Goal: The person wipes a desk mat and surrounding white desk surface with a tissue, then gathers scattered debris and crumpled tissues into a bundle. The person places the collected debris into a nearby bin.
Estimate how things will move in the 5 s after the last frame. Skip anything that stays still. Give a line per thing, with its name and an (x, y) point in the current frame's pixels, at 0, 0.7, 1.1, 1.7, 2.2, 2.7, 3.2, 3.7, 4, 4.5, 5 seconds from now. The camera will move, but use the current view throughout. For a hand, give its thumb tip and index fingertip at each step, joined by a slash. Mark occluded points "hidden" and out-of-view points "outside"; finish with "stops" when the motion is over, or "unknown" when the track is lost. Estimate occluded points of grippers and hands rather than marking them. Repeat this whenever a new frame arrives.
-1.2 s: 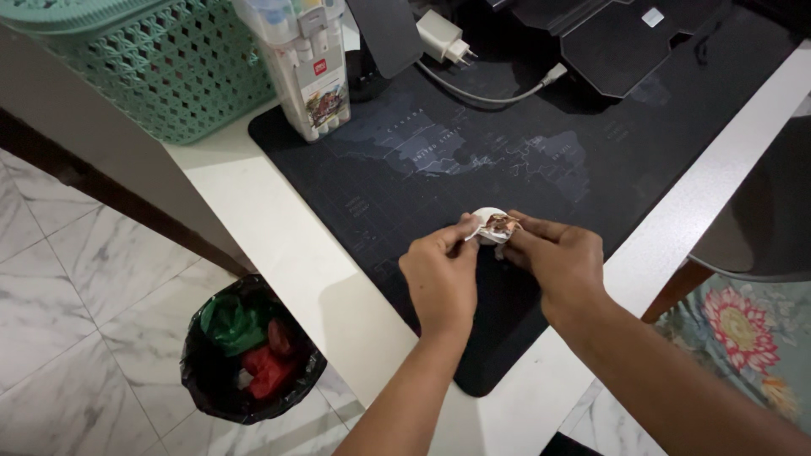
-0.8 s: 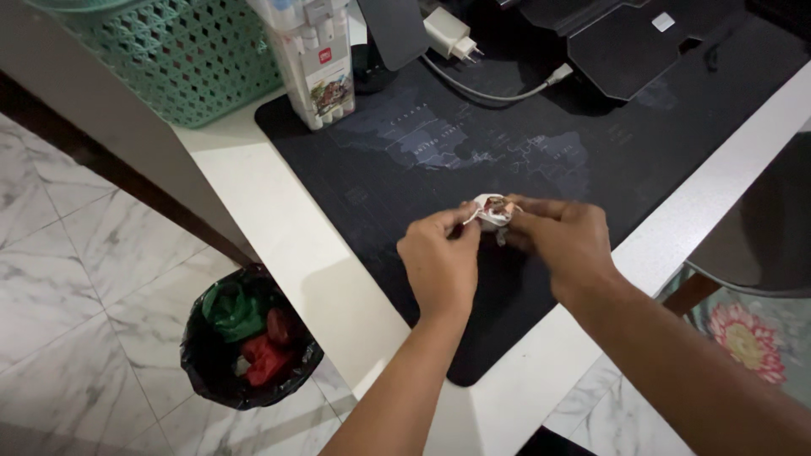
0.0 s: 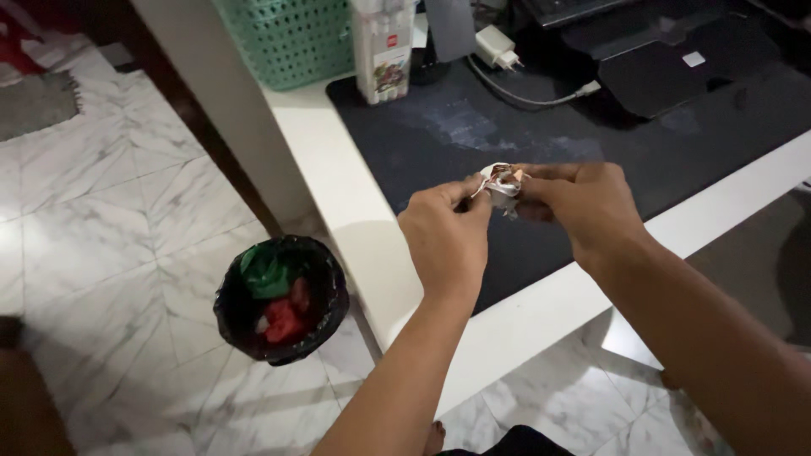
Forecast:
crumpled white tissue bundle with debris: (502, 184) (417, 214) (331, 215) (188, 243) (210, 244) (239, 257) (262, 273) (279, 284) (285, 288) (285, 304) (285, 304)
left hand: (483, 189)/(473, 174) (395, 225)/(385, 213) (298, 222)/(288, 209) (152, 255)/(149, 243) (182, 253)/(176, 246) (211, 265)/(208, 256) (233, 280)/(234, 271) (256, 291)/(256, 284) (264, 295)/(263, 288) (256, 290)/(258, 287) (242, 289)/(243, 297)
right hand: (517, 180)/(515, 177) (435, 207)/(434, 201) (348, 202)/(351, 199) (195, 240)/(199, 234) (223, 251)/(225, 246) (258, 260)/(252, 251) (283, 274)/(277, 265) (294, 281)/(289, 275) (298, 286)/(293, 279) (310, 282)/(318, 272) (272, 278)/(282, 273)

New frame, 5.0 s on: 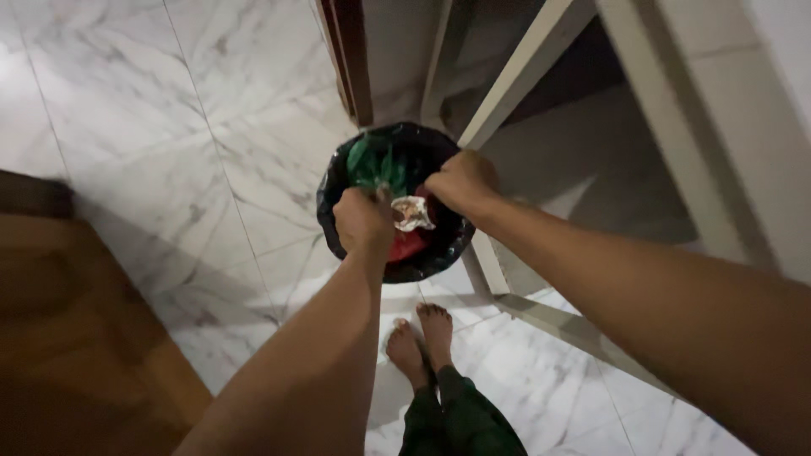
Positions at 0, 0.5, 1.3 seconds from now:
left hand: (384, 194)/(379, 204) (447, 191)/(455, 192) unknown
right hand: (430, 188)/(441, 183) (495, 150)/(495, 162) unknown

